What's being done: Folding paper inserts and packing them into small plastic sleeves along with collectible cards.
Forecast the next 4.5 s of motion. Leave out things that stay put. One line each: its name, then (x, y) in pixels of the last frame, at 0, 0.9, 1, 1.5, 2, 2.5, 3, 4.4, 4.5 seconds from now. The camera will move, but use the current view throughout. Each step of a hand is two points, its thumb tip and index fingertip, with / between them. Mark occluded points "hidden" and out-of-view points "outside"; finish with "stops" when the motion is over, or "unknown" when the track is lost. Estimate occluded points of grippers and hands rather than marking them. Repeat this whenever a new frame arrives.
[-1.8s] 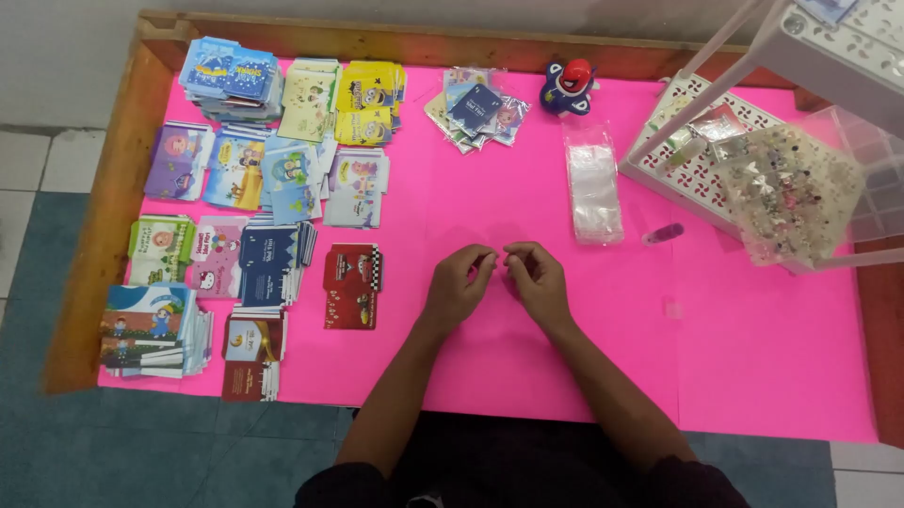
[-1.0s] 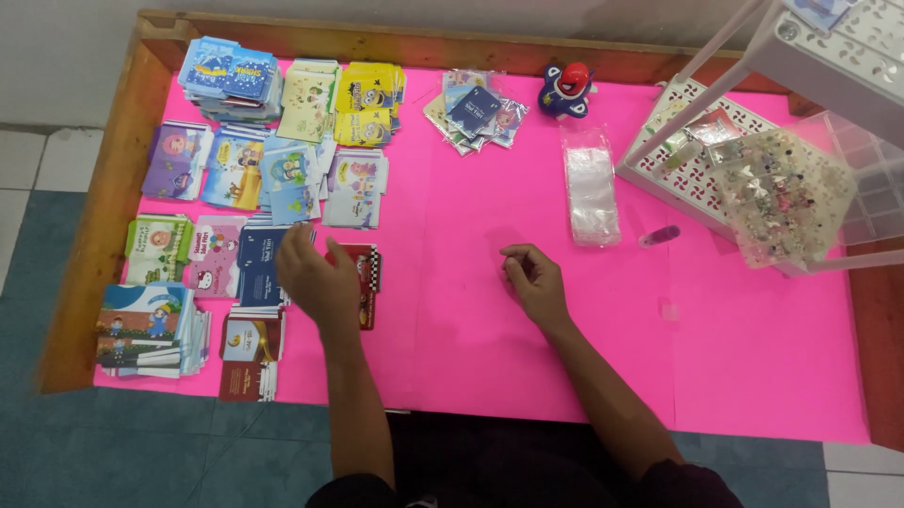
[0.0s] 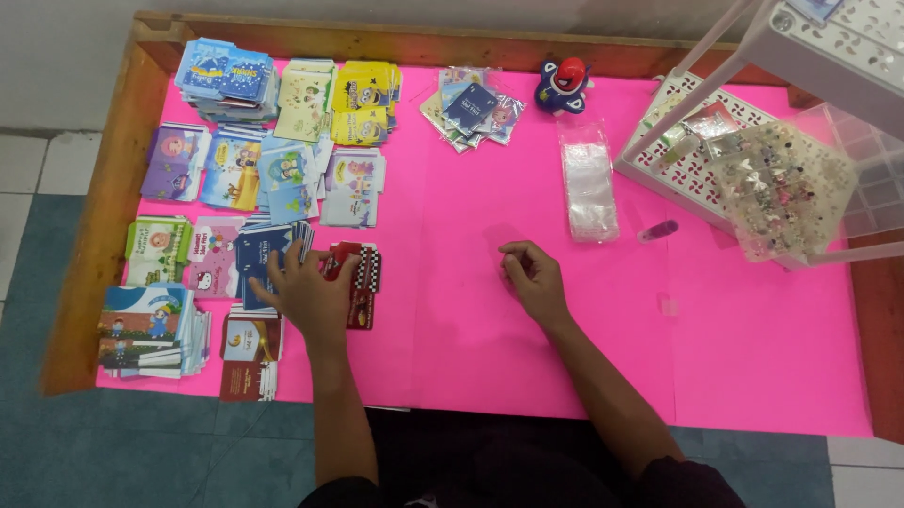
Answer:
red Cars-print paper envelope: (350, 279) (498, 250) (497, 241) (489, 240) (489, 240) (489, 240) (489, 236) (505, 229) (505, 229)
left hand: (354, 254)/(327, 258) (510, 275)/(504, 264) (509, 276)/(504, 265) (482, 274)/(483, 267) (486, 274)/(491, 268) (475, 276)/(485, 268) (490, 272)/(491, 267) (486, 261)/(483, 257) (488, 260)/(484, 258)
right hand: (507, 259)/(497, 253) (516, 257)/(512, 252) (512, 258)/(507, 251) (502, 275)/(504, 271) (500, 271)/(503, 266) (509, 275)/(504, 266) (518, 275)/(502, 257) (503, 256)/(502, 252) (503, 258)/(503, 252)

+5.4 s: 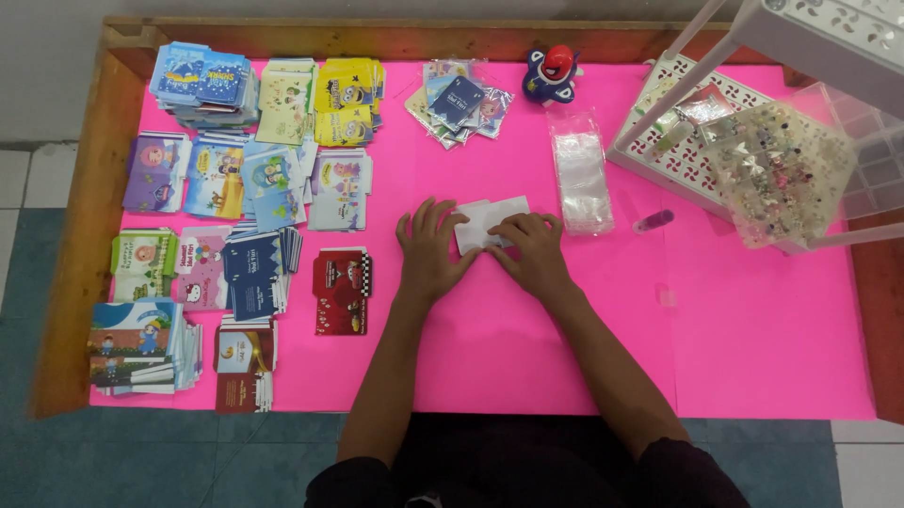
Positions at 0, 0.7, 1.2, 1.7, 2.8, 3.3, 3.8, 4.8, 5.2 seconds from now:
left hand: (480, 249)/(467, 223) (434, 238)/(441, 224) (473, 252)/(464, 231) (475, 251)/(465, 229) (478, 253)/(470, 235) (473, 253)/(470, 247) (481, 250)/(474, 231) stops
right hand: (490, 246)/(490, 232) (497, 244)/(497, 235) (498, 244)/(497, 235) (514, 230)/(525, 207) (492, 250)/(489, 231) (486, 257)/(482, 236) (497, 245)/(489, 234) (508, 245)/(499, 217) (507, 246)/(498, 207)

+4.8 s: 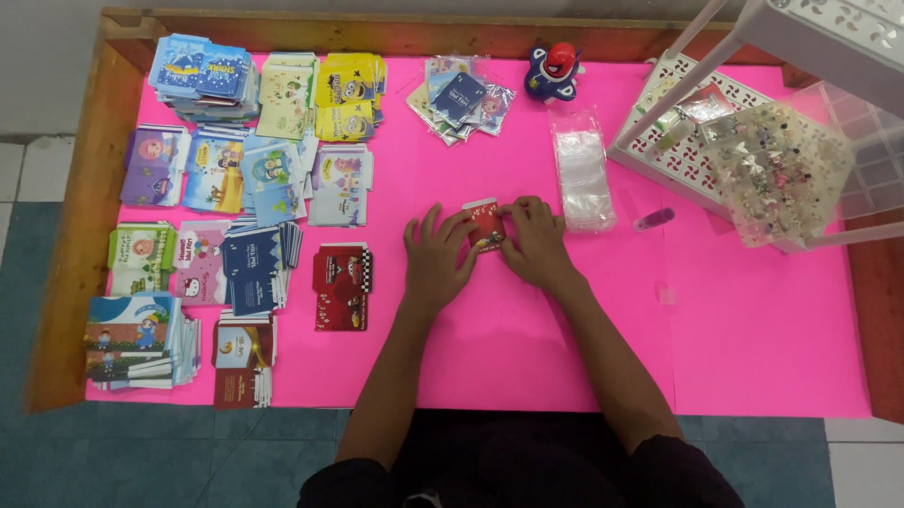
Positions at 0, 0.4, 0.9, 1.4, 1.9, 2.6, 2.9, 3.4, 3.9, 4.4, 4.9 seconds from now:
red Cars-print paper envelope: (484, 226) (484, 224) (479, 218) (477, 226) (479, 248) (477, 244) stops
purple glue stick: (654, 219) (654, 219) (654, 219) (654, 219) (654, 219) (659, 212) (625, 202) (521, 246) (497, 258) (526, 236) (496, 261)
left hand: (476, 249)/(475, 229) (475, 250)/(475, 228) (464, 248)/(477, 229) (457, 235)/(467, 219) (466, 238)/(468, 231) (461, 233)/(460, 228) stops
right hand: (509, 243)/(500, 215) (507, 244)/(499, 205) (484, 247)/(490, 220) (486, 247)/(490, 230) (493, 237)/(493, 231) (648, 216)/(669, 201) (601, 206)/(641, 202) (506, 252)/(512, 235) (487, 270)/(491, 253) (512, 244)/(520, 233) (484, 272)/(488, 257)

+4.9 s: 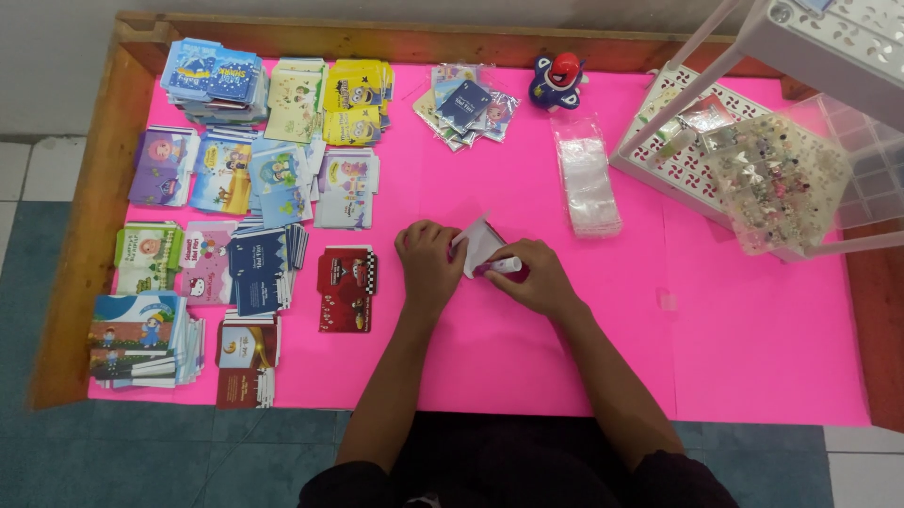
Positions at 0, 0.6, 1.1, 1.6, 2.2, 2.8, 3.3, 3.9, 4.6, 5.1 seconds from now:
purple glue stick: (500, 265) (532, 244) (525, 245) (525, 247) (536, 240) (661, 212) (669, 216) (688, 197) stops
left hand: (464, 238)/(460, 235) (467, 244)/(466, 238) (468, 242)/(466, 238) (468, 243)/(466, 238) (464, 248)/(469, 231) (496, 264)/(493, 252) (488, 264)/(495, 252) (486, 260)/(497, 250) (477, 264)/(479, 246) (477, 263)/(477, 257)
right hand: (488, 276)/(492, 262) (519, 253)/(524, 241) (508, 255)/(515, 242) (508, 254)/(516, 241) (527, 245)/(536, 235) (645, 209)/(671, 205) (641, 220)/(670, 200) (497, 251)/(493, 231) (505, 254)/(497, 229) (499, 259)/(500, 233)

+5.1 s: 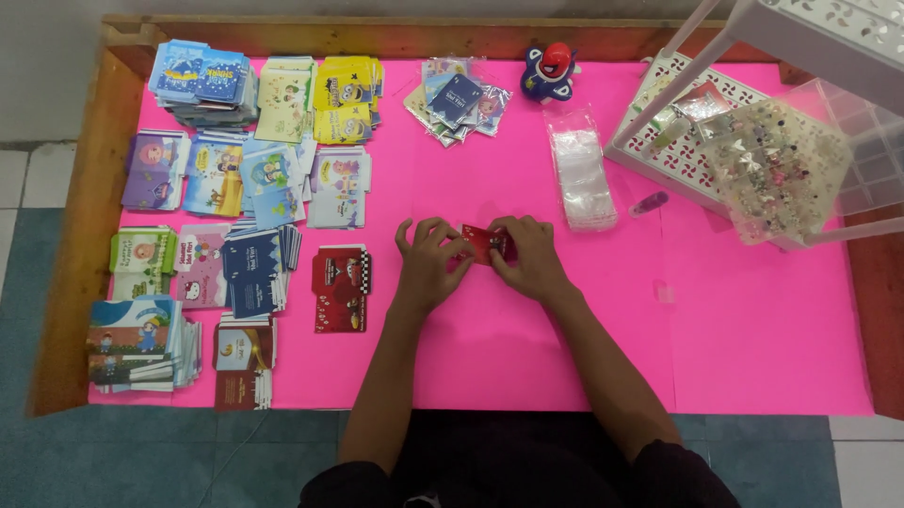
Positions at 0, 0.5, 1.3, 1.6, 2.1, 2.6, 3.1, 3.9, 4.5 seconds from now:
red Cars-print paper envelope: (483, 246) (470, 235) (473, 230) (474, 222) (478, 217) (479, 218) (478, 222) (489, 243) (485, 251)
clear plastic sleeve: hidden hidden hidden hidden hidden hidden (585, 196) (509, 214) (466, 206)
left hand: (469, 260)/(469, 254) (475, 245)/(485, 252) (476, 240)/(482, 248) (472, 233)/(471, 244) (474, 229)/(474, 240) (474, 229)/(473, 244) (472, 232)/(472, 244) (485, 249)/(489, 250) (455, 228)/(459, 210)
right hand: (491, 255)/(491, 229) (479, 245)/(481, 228) (492, 229)/(493, 233) (532, 208)/(535, 200) (571, 207)/(576, 197) (572, 202)/(572, 201) (615, 188)/(602, 188) (531, 214)/(517, 197) (488, 253)/(494, 249)

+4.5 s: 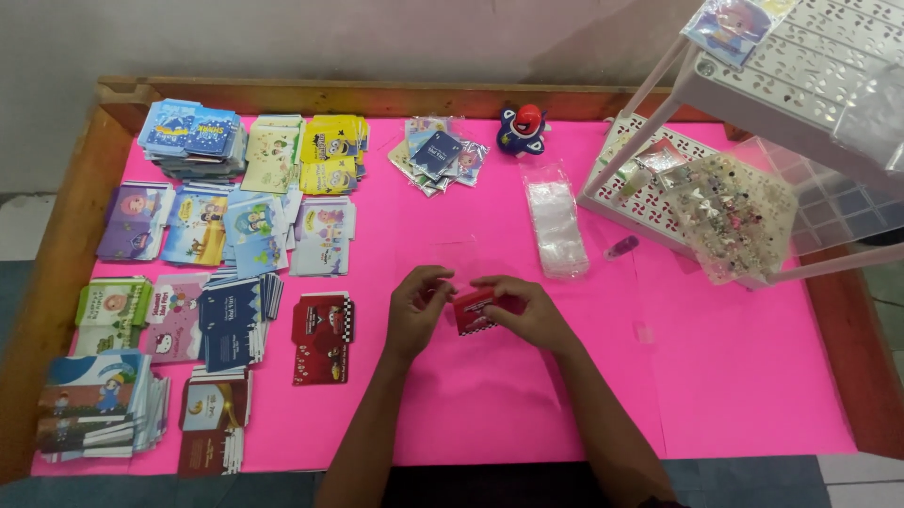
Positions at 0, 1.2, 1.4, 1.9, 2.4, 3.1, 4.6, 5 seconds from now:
red Cars-print paper envelope: (476, 310) (485, 316) (487, 320) (492, 305) (499, 285) (497, 289) (475, 327) (473, 337)
clear plastic sleeve: (458, 268) (465, 280) (468, 285) (465, 289) (476, 317) (480, 322) (472, 323) (472, 327)
left hand: (446, 288)/(451, 272) (474, 294)/(468, 281) (470, 289)/(473, 283) (459, 290)/(461, 283) (479, 314)/(477, 304) (477, 315)/(479, 316) (485, 312)/(481, 325) (482, 314)/(481, 312)
right hand: (479, 313)/(485, 309) (489, 317)/(487, 312) (498, 322)/(479, 296) (492, 312)/(487, 305) (506, 288)/(506, 283) (501, 293)/(503, 291) (483, 312)/(485, 301) (486, 313)/(486, 310)

